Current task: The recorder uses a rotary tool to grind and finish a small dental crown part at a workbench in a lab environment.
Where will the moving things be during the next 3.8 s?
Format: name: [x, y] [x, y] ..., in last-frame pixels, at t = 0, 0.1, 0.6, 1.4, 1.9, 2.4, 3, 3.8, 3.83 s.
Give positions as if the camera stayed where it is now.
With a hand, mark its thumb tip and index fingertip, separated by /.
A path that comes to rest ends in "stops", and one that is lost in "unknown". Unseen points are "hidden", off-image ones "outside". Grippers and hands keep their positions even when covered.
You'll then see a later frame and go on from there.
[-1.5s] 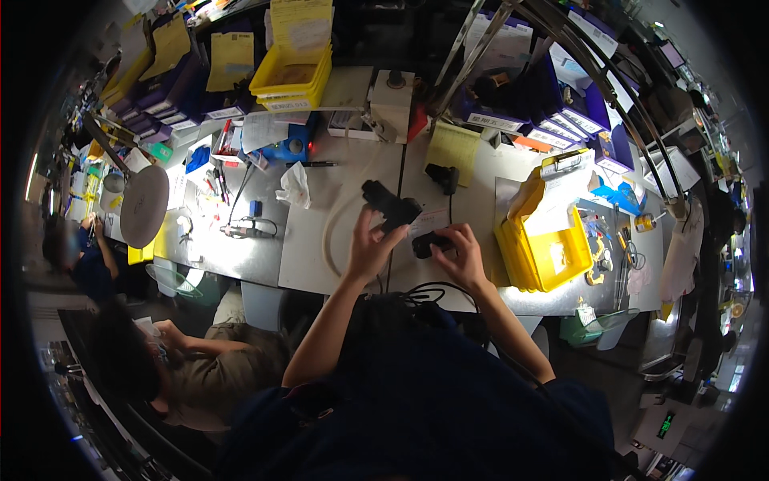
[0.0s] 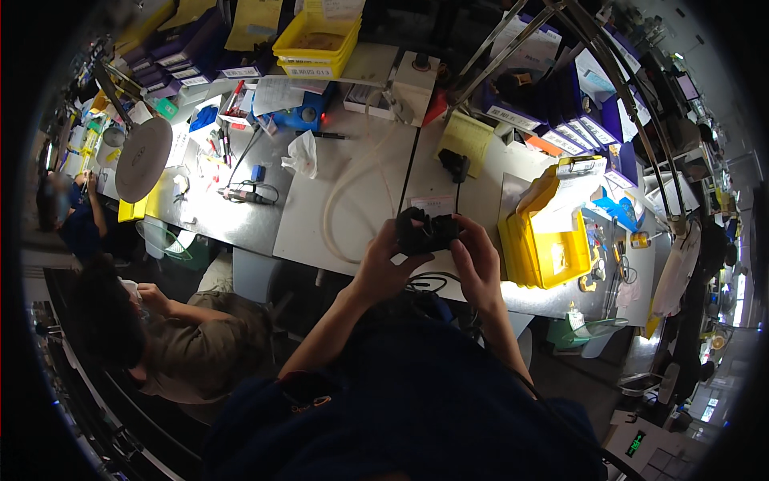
black wired device with strap: [421, 233] [420, 233] [429, 234] [440, 236] [442, 237] [419, 181] [402, 181] stops
black wired device with strap: [454, 165] [454, 165] [454, 165] [454, 165] [454, 165] [454, 165] [459, 172] [443, 210] [444, 214]
black oblong case: hidden hidden hidden hidden hidden [436, 229] [429, 230] [454, 240] [454, 240]
left hand: [430, 259]/[416, 225] [429, 261]/[418, 225] [431, 260]/[426, 231] [442, 265]/[428, 239] [446, 264]/[439, 245] [420, 197]/[408, 181] [463, 155]/[451, 137] [459, 228]/[447, 197] [459, 232]/[448, 200]
right hand: [456, 243]/[454, 222] [453, 246]/[456, 219] [453, 254]/[463, 221] [470, 240]/[465, 220] [444, 266]/[466, 225] [457, 207]/[461, 199] [438, 233]/[452, 223] [504, 226]/[507, 208] [507, 224]/[510, 206]

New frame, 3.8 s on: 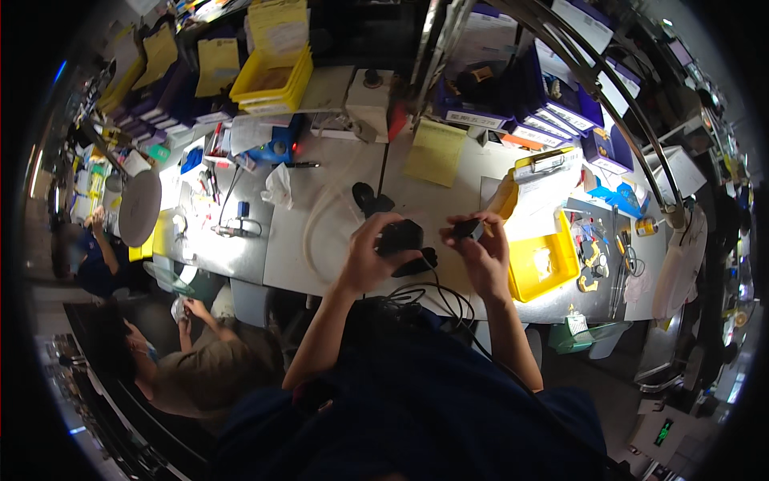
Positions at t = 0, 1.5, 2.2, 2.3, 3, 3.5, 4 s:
black wired device with strap: [400, 237] [408, 281] [410, 279] [410, 279] [407, 276] [408, 271] [410, 277]
left hand: [419, 253]/[405, 221] [430, 294]/[422, 256] [430, 299]/[429, 261] [430, 298]/[429, 261] [426, 295]/[427, 263] [428, 292]/[426, 263] [430, 290]/[423, 252]
right hand: [467, 240]/[471, 219] [445, 276]/[434, 259] [452, 277]/[438, 258] [451, 275]/[438, 258] [426, 299]/[431, 259] [415, 292]/[435, 248] [439, 292]/[443, 262]

